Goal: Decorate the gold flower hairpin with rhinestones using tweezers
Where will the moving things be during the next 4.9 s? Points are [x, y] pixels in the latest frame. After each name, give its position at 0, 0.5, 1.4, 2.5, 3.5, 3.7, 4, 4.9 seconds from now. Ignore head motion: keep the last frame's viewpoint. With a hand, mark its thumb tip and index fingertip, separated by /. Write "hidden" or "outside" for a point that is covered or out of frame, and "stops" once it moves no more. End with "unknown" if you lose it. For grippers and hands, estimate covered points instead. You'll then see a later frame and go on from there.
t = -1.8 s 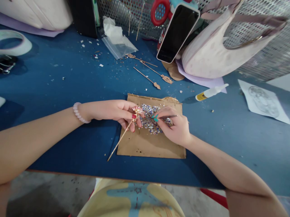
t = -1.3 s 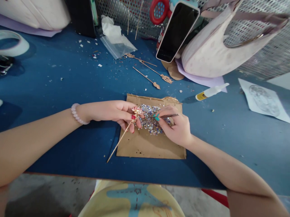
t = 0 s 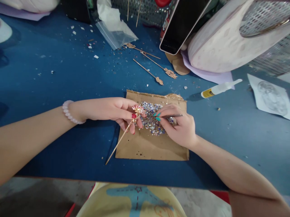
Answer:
gold flower hairpin: [129, 125] [129, 125] [129, 125] [124, 142] stops
metal tweezers: [167, 116] [167, 117] [166, 118] [172, 131] [167, 138] stops
left hand: [139, 121]/[142, 121] [138, 120]/[141, 122] [138, 121]/[142, 123] [141, 133]/[151, 129] [141, 135]/[152, 123] stops
right hand: [160, 115]/[158, 118] [161, 115]/[158, 119] [158, 117]/[156, 120] [161, 129]/[159, 133] [159, 135]/[156, 138] stops

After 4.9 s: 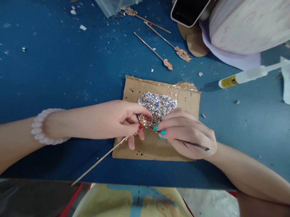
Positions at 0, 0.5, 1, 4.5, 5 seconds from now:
gold flower hairpin: [122, 142] [122, 141] [120, 141] [120, 128] [120, 130]
left hand: [143, 133]/[156, 117] [143, 132]/[156, 117] [145, 131]/[154, 120] [139, 123]/[149, 115] [141, 125]/[149, 117]

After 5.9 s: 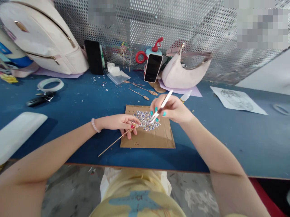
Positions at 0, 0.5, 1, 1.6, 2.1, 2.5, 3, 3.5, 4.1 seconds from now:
metal tweezers: [161, 107] [159, 113] [155, 115] [157, 114] [161, 113] [159, 116] [160, 115] [161, 114] [162, 113]
right hand: [160, 114]/[156, 110] [155, 117]/[153, 115] [150, 119]/[149, 118] [151, 118]/[150, 117] [154, 114]/[152, 115] [155, 118]/[154, 119] [157, 117]/[155, 119] [158, 116]/[157, 119] [159, 114]/[156, 117]

